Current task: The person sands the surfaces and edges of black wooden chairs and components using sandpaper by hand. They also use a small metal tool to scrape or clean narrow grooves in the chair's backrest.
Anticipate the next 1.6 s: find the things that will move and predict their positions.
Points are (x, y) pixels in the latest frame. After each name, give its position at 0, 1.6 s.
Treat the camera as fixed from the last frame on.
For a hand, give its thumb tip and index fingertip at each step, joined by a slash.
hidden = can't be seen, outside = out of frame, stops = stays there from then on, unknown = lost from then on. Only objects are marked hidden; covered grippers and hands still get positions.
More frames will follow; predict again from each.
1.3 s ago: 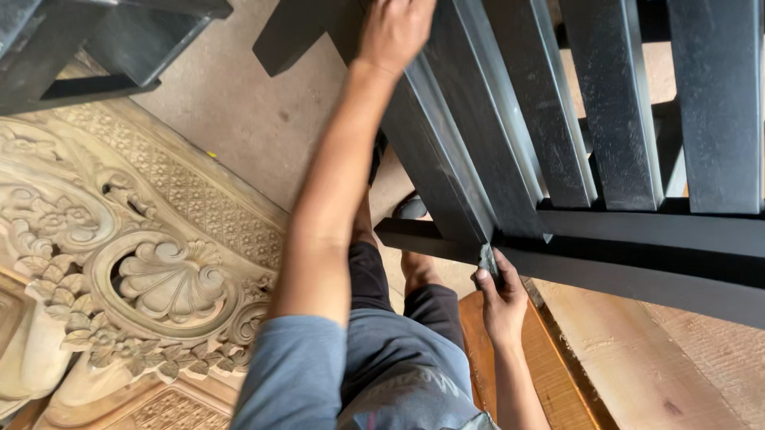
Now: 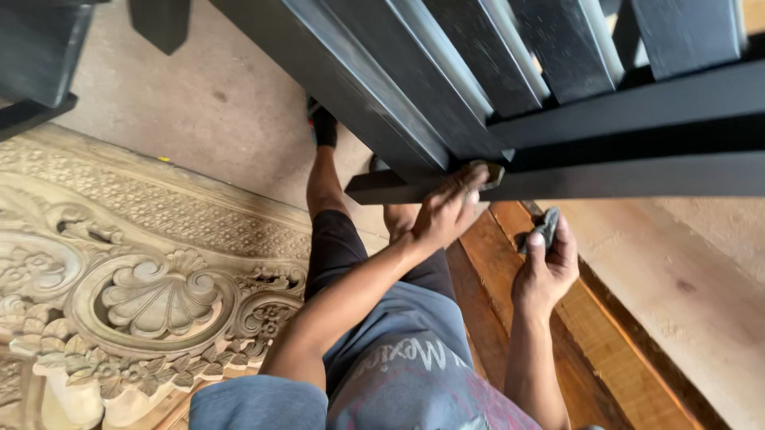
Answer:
yellow-backed dark sandpaper: (488, 176) (696, 100)
small folded gray sandpaper: (543, 228) (719, 214)
left hand: (487, 194)/(493, 171) (714, 128)/(742, 92)
right hand: (535, 236)/(555, 216) (721, 217)/(736, 207)

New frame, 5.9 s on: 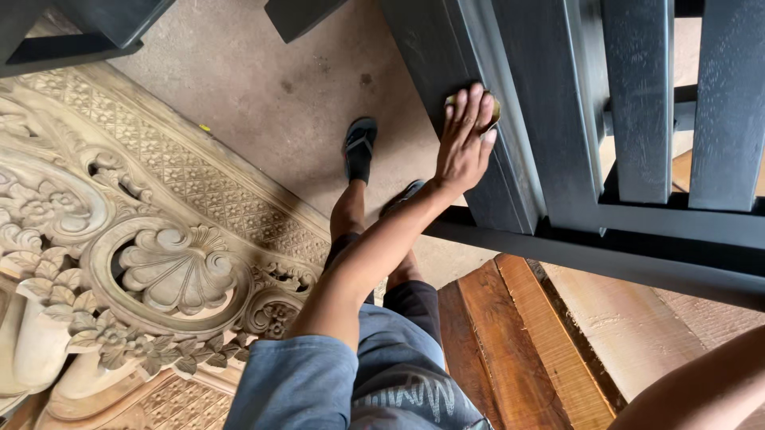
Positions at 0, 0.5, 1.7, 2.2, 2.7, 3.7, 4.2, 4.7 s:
black slatted wooden armchair: hidden (614, 77) hidden hidden hidden outside outside outside
yellow-backed dark sandpaper: (480, 110) hidden outside (501, 402) (610, 402) outside outside outside
left hand: (496, 125)/(492, 86) (451, 109)/(437, 71) outside/(569, 401) (535, 386)/(499, 353) outside unknown

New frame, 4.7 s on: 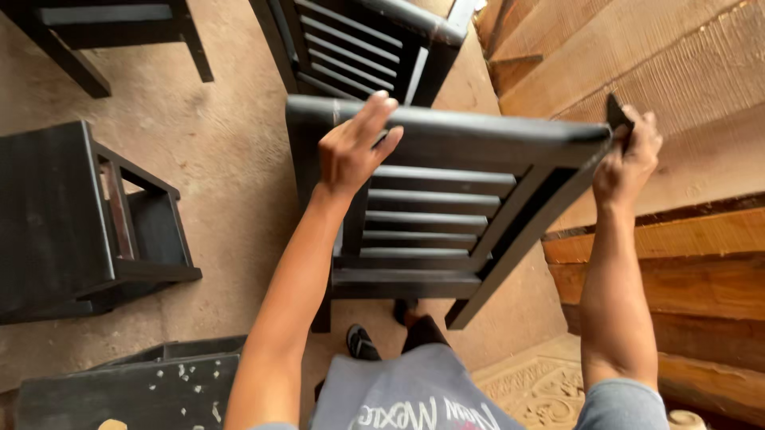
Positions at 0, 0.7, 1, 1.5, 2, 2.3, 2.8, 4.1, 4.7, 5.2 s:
black slatted wooden armchair: (430, 203) (453, 197) (467, 187) (478, 215) (466, 244) (454, 263) (431, 262) (441, 256) (430, 257) (436, 258)
yellow-backed dark sandpaper: (618, 116) (635, 253) (647, 251) (623, 201) (619, 136) (608, 164) (491, 245) (398, 228) (419, 226) (471, 232)
small folded gray sandpaper: hidden (375, 209) (363, 216) (351, 179) (357, 238) (366, 221) (371, 223) (381, 223) stops
left hand: (399, 120)/(390, 102) (384, 200)/(373, 184) (378, 204)/(367, 198) (363, 160)/(353, 151) (367, 230)/(357, 218) (382, 220)/(354, 201) (375, 228)/(358, 223) (381, 228)/(368, 221) (384, 228)/(369, 221) (377, 228)/(366, 219)
right hand: (630, 126)/(630, 109) (645, 268)/(638, 257) (661, 266)/(660, 253) (635, 218)/(628, 207) (633, 153)/(629, 140) (624, 171)/(613, 158) (493, 252)/(485, 239) (397, 241)/(395, 229) (412, 232)/(413, 225) (426, 246)/(443, 219)

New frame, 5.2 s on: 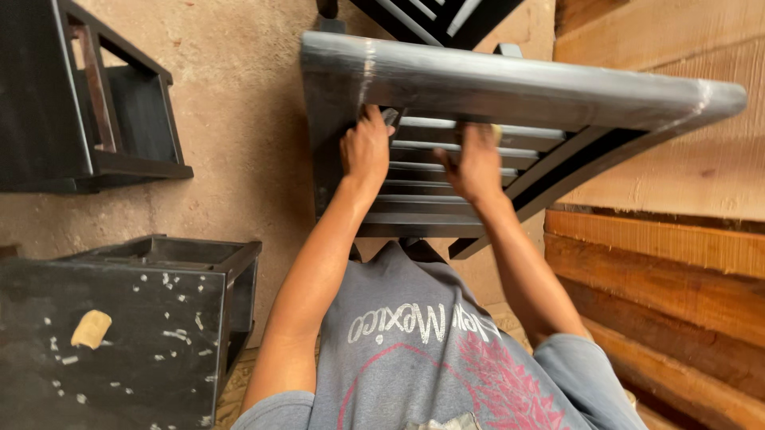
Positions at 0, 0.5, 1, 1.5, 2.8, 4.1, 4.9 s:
yellow-backed dark sandpaper: (488, 134) (487, 131) (505, 131) (458, 128) (497, 160) (429, 172) (512, 153)
small folded gray sandpaper: (388, 116) (383, 117) (386, 118) (382, 114) (380, 116) (373, 123) (373, 126)
left hand: (384, 120)/(371, 109) (386, 123)/(370, 111) (391, 126)/(375, 110) (376, 121)/(367, 106) (377, 122)/(361, 98) (380, 132)/(352, 95) (371, 131)/(350, 101)
right hand: (436, 147)/(459, 116) (475, 144)/(470, 123) (512, 153)/(500, 125) (449, 148)/(437, 122) (504, 170)/(494, 150) (456, 190)/(445, 166) (507, 163)/(494, 152)

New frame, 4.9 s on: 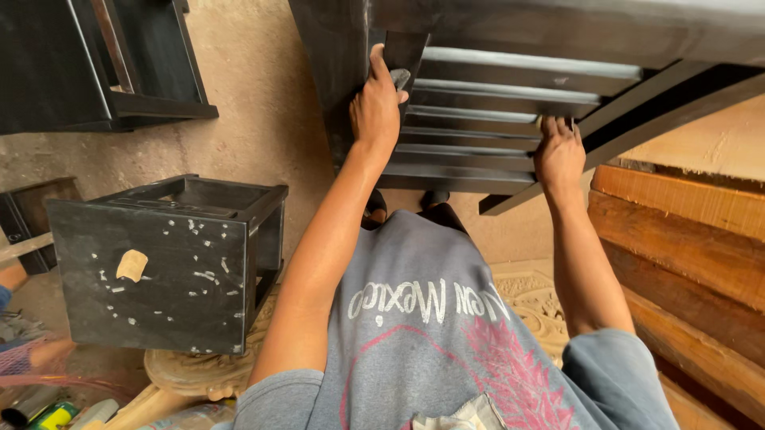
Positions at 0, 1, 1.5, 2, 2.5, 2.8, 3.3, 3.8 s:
black slatted wooden armchair: (484, 102) (506, 111) (528, 121) (535, 112) (533, 113) (534, 117) (519, 119) (514, 122)
yellow-backed dark sandpaper: (550, 123) (570, 132) (471, 132) (596, 145) (494, 138) (472, 141) (544, 146) (557, 141)
small folded gray sandpaper: (399, 78) (394, 81) (430, 91) (446, 87) (452, 83) (455, 82) hidden hidden
left hand: (396, 84)/(375, 46) (407, 97)/(372, 56) (429, 99)/(411, 56) (447, 97)/(427, 56) (451, 91)/(431, 60) (454, 91)/(438, 76) (449, 89)/(437, 86) (438, 84)/(431, 103)
right hand: (543, 134)/(530, 120) (570, 149)/(572, 121) (472, 149)/(464, 120) (602, 150)/(586, 135) (487, 155)/(489, 136) (481, 152)/(476, 126) (538, 150)/(535, 140) (556, 153)/(556, 140)

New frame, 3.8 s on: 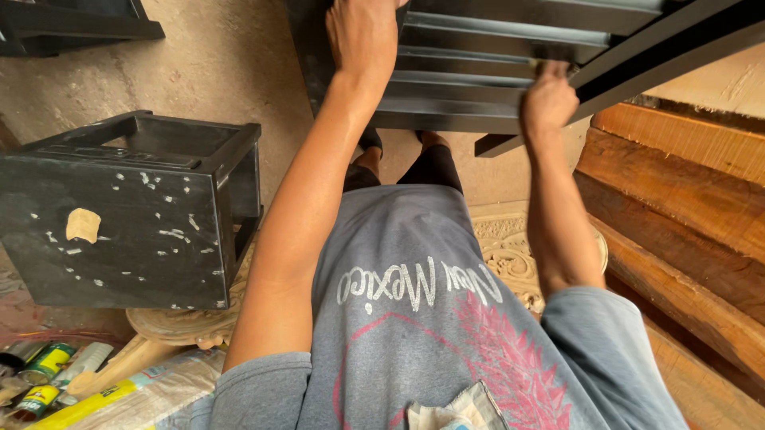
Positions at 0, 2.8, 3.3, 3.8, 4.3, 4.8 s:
black slatted wooden armchair: (490, 42) hidden hidden (481, 63) (469, 44) (457, 19)
yellow-backed dark sandpaper: (546, 67) (405, 87) (380, 104) (608, 72) (592, 86) (687, 40)
right hand: (545, 82)/(546, 65) (421, 116)/(413, 82) (386, 123)/(382, 113) (586, 96)/(599, 75) (589, 93)/(603, 62) (671, 50)/(669, 22)

